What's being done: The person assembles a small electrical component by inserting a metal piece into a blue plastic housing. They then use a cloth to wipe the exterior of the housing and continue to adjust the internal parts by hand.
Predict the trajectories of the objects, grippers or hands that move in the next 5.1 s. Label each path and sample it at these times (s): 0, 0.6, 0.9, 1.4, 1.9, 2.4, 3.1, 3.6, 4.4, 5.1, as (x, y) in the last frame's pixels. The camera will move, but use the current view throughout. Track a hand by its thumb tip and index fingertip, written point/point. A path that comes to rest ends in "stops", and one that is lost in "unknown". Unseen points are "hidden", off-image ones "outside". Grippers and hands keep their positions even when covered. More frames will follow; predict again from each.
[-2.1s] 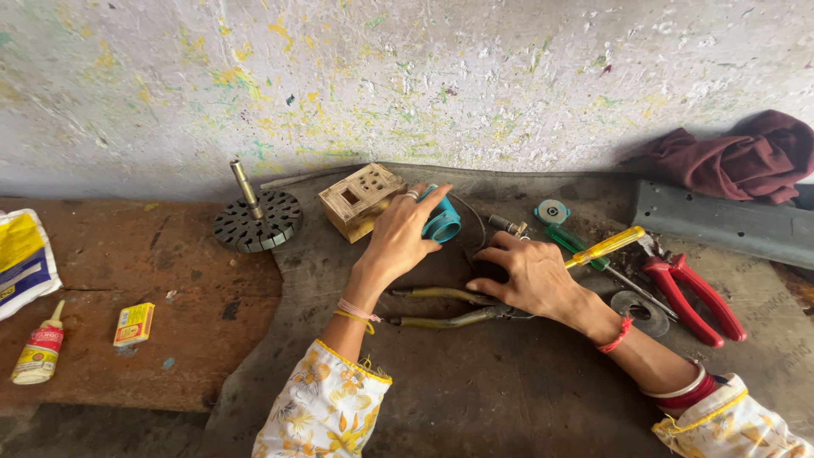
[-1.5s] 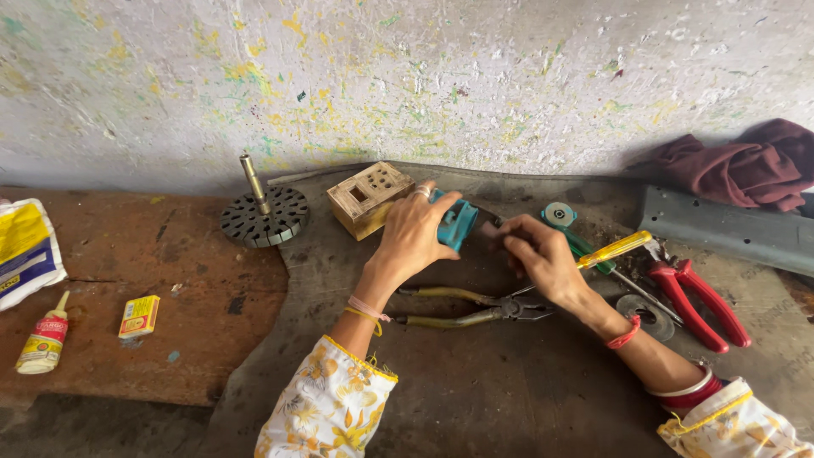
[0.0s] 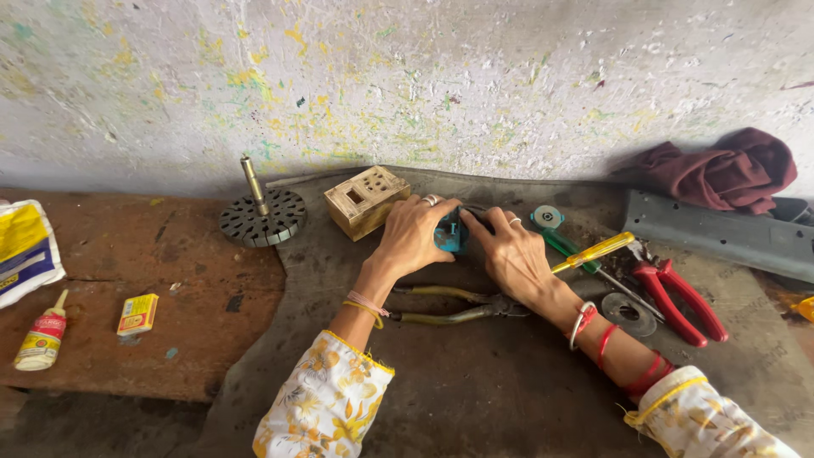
blue plastic housing: (449, 230) (449, 224) (447, 221) (446, 220) (449, 218) (447, 218) (448, 216) stops
dark metal rod: (478, 216) (502, 235) (480, 219) (482, 225) (483, 223) (481, 221) (467, 233) (476, 232) (475, 227) (479, 225)
left hand: (451, 259)/(457, 204) (454, 254)/(451, 198) (450, 247)/(450, 202) (444, 246)/(455, 205) (444, 243)/(456, 203) (443, 243)/(455, 204) (446, 241)/(456, 202) (457, 224)/(428, 201) (459, 225)/(441, 193) (460, 218)/(451, 190)
right hand: (495, 252)/(466, 214) (496, 246)/(490, 227) (488, 241)/(476, 221) (494, 248)/(477, 221) (491, 250)/(475, 224) (492, 244)/(472, 221) (474, 249)/(462, 232) (491, 245)/(479, 228) (495, 239)/(473, 220) (491, 229)/(487, 221)

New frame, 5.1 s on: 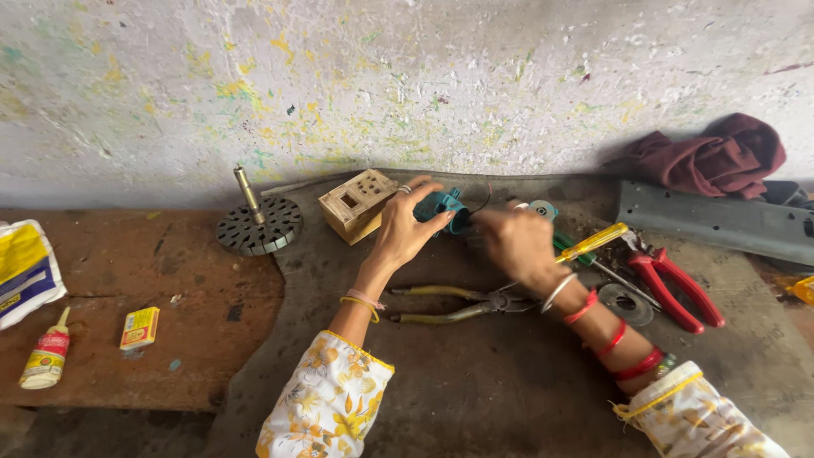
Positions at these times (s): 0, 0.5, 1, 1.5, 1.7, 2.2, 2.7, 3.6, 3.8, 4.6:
dark metal rod: (468, 221) (489, 230) (511, 213) (475, 228) (462, 233) (461, 233) (468, 224) (468, 231) (478, 221) (482, 217)
right hand: (481, 224)/(476, 217) (499, 241)/(489, 221) (512, 217)/(506, 208) (485, 247)/(474, 228) (464, 239)/(456, 239) (457, 243)/(451, 232) (480, 231)/(473, 218) (468, 238)/(470, 235) (480, 221)/(474, 224) (487, 221)/(487, 216)

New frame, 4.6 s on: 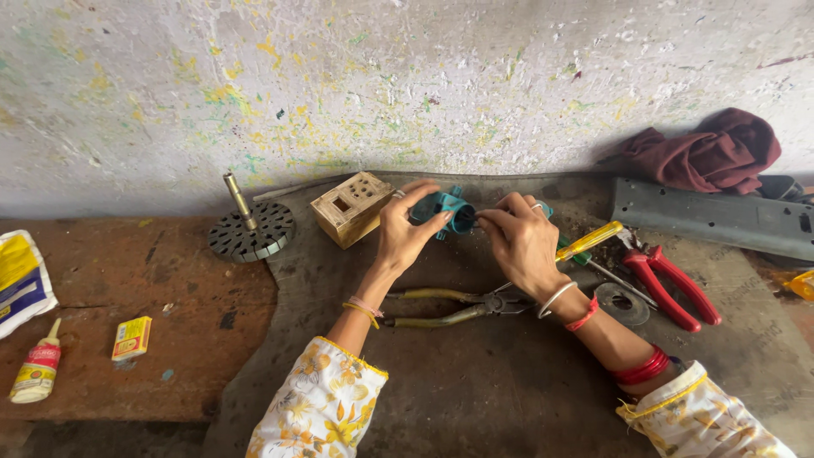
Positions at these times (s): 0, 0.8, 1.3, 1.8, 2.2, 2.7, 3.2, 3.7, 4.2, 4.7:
blue plastic housing: (444, 211) (448, 217) (450, 217) (449, 217) (448, 218) (447, 214) (453, 221) (454, 225) (448, 212) (446, 213)
dark metal rod: (477, 218) (477, 219) (477, 221) (472, 223) (474, 222) (482, 219) (486, 221) (491, 222) (490, 227) (487, 230)
left hand: (448, 217)/(440, 192) (458, 224)/(454, 199) (457, 224)/(450, 198) (458, 225)/(452, 199) (458, 227)/(453, 201) (459, 223)/(436, 190) (469, 238)/(444, 203) (457, 250)/(431, 196) (441, 231)/(412, 166) (448, 245)/(422, 173)
right hand: (482, 222)/(482, 216) (491, 231)/(478, 221) (498, 233)/(479, 222) (489, 239)/(470, 236) (487, 237)/(482, 233) (485, 221)/(481, 215) (485, 227)/(484, 214) (486, 228)/(487, 217) (482, 230)/(483, 222) (481, 237)/(480, 229)

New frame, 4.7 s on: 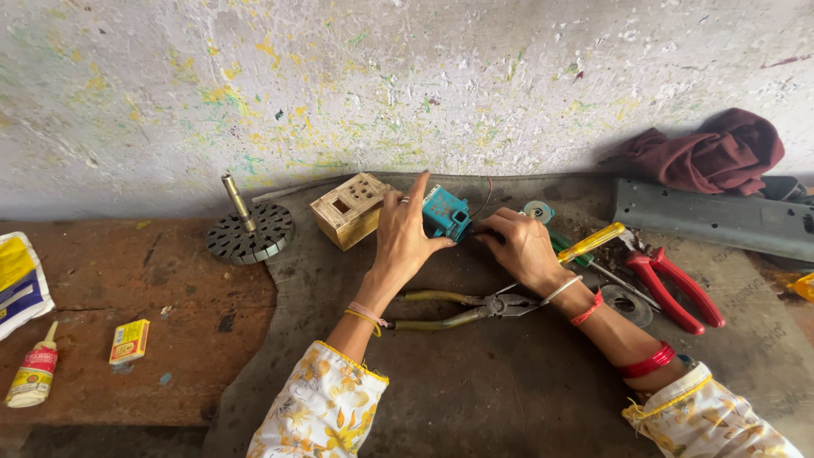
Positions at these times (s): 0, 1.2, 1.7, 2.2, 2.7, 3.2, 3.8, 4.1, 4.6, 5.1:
blue plastic housing: (446, 214) (463, 185) (464, 185) (455, 195) (458, 199) (461, 213) (432, 223) (452, 227) (455, 224) (446, 211)
dark metal rod: (487, 232) (489, 234) (488, 235) (504, 227) (501, 218) (503, 219) (463, 231) (470, 228) (482, 223) (494, 217)
left hand: (448, 246)/(422, 174) (461, 248)/(456, 209) (465, 205)/(459, 166) (463, 222)/(447, 186) (468, 221)/(453, 209) (463, 240)/(461, 186) (435, 249)/(426, 201) (443, 246)/(453, 204) (459, 249)/(453, 198) (466, 234)/(444, 187)
right hand: (482, 238)/(481, 230) (485, 238)/(481, 228) (482, 240)/(481, 232) (497, 233)/(497, 225) (492, 222)/(491, 213) (490, 225)/(493, 220) (468, 239)/(463, 227) (469, 247)/(467, 242) (487, 258)/(461, 243) (487, 221)/(485, 204)

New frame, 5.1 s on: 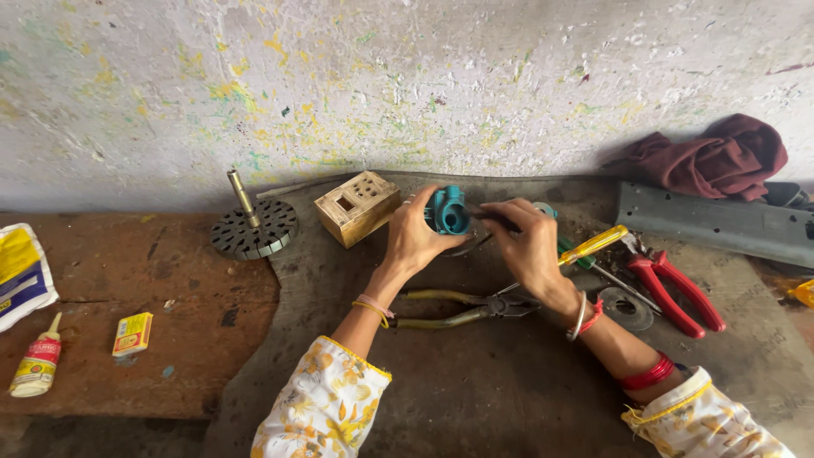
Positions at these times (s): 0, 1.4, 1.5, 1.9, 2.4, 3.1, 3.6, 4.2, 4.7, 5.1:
dark metal rod: (495, 219) hidden hidden hidden (508, 206) (490, 229) (470, 228) (492, 220) (514, 213) (492, 240)
left hand: (466, 235)/(445, 189) (467, 238)/(449, 194) (468, 237)/(452, 193) (467, 236)/(454, 197) (466, 239)/(440, 195) (461, 245)/(439, 198) (456, 247)/(447, 198) (454, 256)/(456, 205) (461, 250)/(453, 197) (458, 250)/(448, 197)
right hand: (487, 223)/(486, 206) (478, 245)/(463, 218) (485, 248)/(464, 220) (476, 242)/(472, 225) (513, 209)/(501, 197) (486, 231)/(482, 222) (473, 243)/(468, 238) (488, 258)/(469, 244) (498, 216)/(501, 209) (748, 141)/(803, 122)

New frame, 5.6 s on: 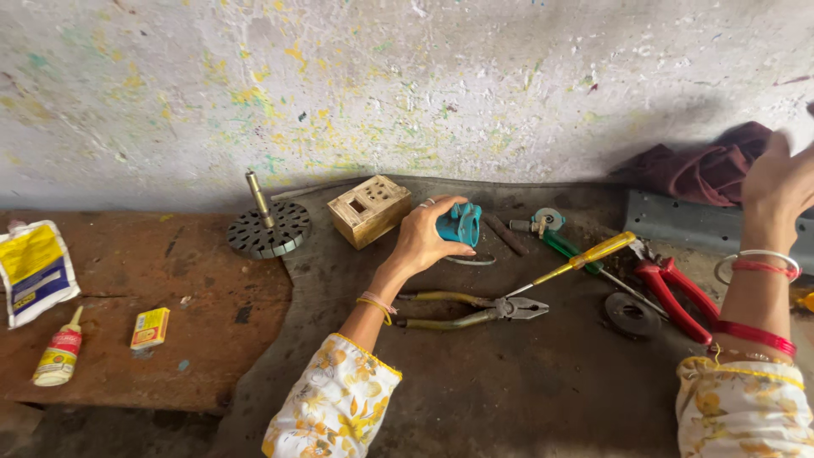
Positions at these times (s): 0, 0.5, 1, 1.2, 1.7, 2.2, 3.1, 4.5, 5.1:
maroon cloth: (703, 167) (705, 146) (609, 196) (611, 194) (614, 195) (629, 199) (622, 202) (626, 205) (629, 195)
left hand: (472, 252)/(463, 201) (474, 253)/(465, 201) (474, 242)/(460, 198) (473, 242)/(457, 199) (473, 248)/(460, 198) (479, 251)/(462, 195) (474, 259)/(469, 203) (469, 257)/(472, 191) (477, 227)/(452, 182)
right hand: (780, 132)/(790, 126) (719, 118)/(710, 124) (486, 230)/(483, 221) (486, 235)/(479, 213) (499, 245)/(478, 222) (538, 213)/(532, 198) (501, 241)/(491, 243) (494, 236)/(478, 212) (621, 172)/(634, 159)

